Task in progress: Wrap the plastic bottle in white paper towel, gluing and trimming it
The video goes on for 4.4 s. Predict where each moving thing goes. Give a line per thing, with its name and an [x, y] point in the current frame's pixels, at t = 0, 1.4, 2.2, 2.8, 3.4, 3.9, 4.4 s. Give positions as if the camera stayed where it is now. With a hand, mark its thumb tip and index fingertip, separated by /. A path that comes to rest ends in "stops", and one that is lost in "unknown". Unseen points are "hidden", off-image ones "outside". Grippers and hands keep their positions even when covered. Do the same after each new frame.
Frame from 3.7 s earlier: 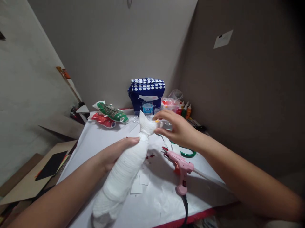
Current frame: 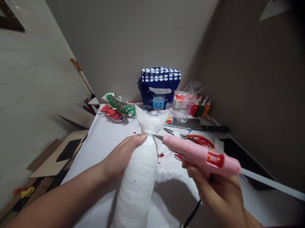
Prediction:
plastic bottle wrapped in white paper towel: [138, 175] [142, 188] [134, 204] [136, 198] [135, 188] [111, 161] [102, 153]
pink hot glue gun: [202, 158] [193, 147] [219, 159] [218, 190] [219, 173] [181, 186] [176, 181]
left hand: [148, 136]/[157, 153] [155, 146]/[165, 159] [142, 150]/[152, 174] [144, 147]/[161, 158] [139, 142]/[150, 158] [92, 114]/[98, 121] [70, 116]/[100, 115]
right hand: [187, 166]/[186, 165] [157, 157]/[166, 133] [187, 155]/[188, 150] [173, 185]/[172, 176] [184, 166]/[180, 179] [156, 201]/[157, 180] [157, 192]/[153, 180]

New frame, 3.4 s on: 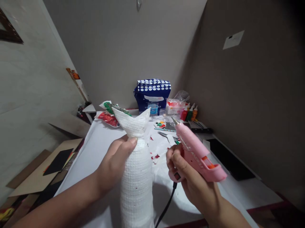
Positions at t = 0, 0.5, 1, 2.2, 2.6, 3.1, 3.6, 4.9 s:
plastic bottle wrapped in white paper towel: [137, 172] [117, 153] [112, 144] hidden [97, 161] [112, 164] [107, 157] [115, 167]
pink hot glue gun: [196, 155] [173, 173] [169, 171] [141, 178] hidden hidden hidden hidden
left hand: [138, 137]/[148, 150] [102, 116]/[108, 122] [89, 117]/[111, 116] unknown
right hand: [173, 153]/[171, 165] [153, 185]/[153, 171] [154, 181]/[151, 173] [132, 176]/[135, 180] [133, 153]/[131, 144] [138, 143]/[139, 150] [138, 150]/[142, 159] [136, 143]/[140, 150]

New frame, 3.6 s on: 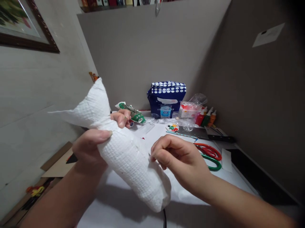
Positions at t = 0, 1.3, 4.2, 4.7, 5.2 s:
plastic bottle wrapped in white paper towel: [126, 155] [134, 166] hidden [119, 134] [161, 150]
left hand: [105, 137]/[120, 127] [107, 156]/[123, 139] unknown
right hand: [153, 152]/[157, 161] [151, 144]/[155, 152] [210, 187]/[218, 205] [179, 170]/[173, 162] [217, 121]/[210, 121]

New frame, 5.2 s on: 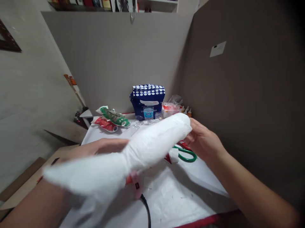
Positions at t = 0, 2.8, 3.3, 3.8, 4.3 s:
plastic bottle wrapped in white paper towel: [141, 152] [128, 179] [125, 178] [126, 174] [123, 177]
long white paper towel strip: [173, 155] [158, 156] [147, 146] [201, 149] hidden
right hand: [185, 120]/[180, 120] [154, 135]/[146, 135] [147, 124]/[143, 122] [196, 138]/[195, 135] [199, 151]/[198, 149]

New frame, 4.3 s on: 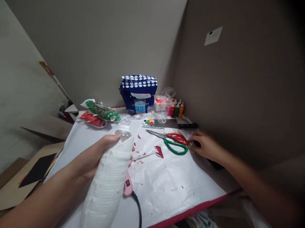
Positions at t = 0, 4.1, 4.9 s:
plastic bottle wrapped in white paper towel: [108, 181] [113, 194] [113, 195]
short white paper towel strip: [191, 141] [136, 154] [139, 155]
left hand: [121, 137]/[133, 145] [134, 151]/[141, 138] [134, 150]/[142, 140]
right hand: [190, 144]/[189, 142] [142, 150]/[140, 155] [148, 163]/[147, 155]

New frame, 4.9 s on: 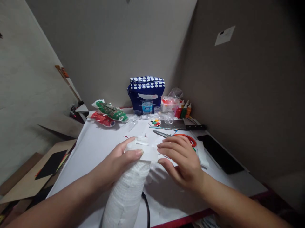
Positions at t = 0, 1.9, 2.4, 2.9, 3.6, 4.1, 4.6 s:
short white paper towel strip: [150, 153] [148, 151] [147, 152] [145, 154] [146, 154] [144, 154] [141, 163]
left hand: [146, 148]/[152, 139] [142, 147]/[137, 131] unknown
right hand: [158, 161]/[157, 154] [148, 145]/[156, 152] [146, 147]/[153, 153] [148, 147]/[154, 152] [149, 148]/[154, 149] [150, 147]/[153, 150] [149, 164]/[153, 153]

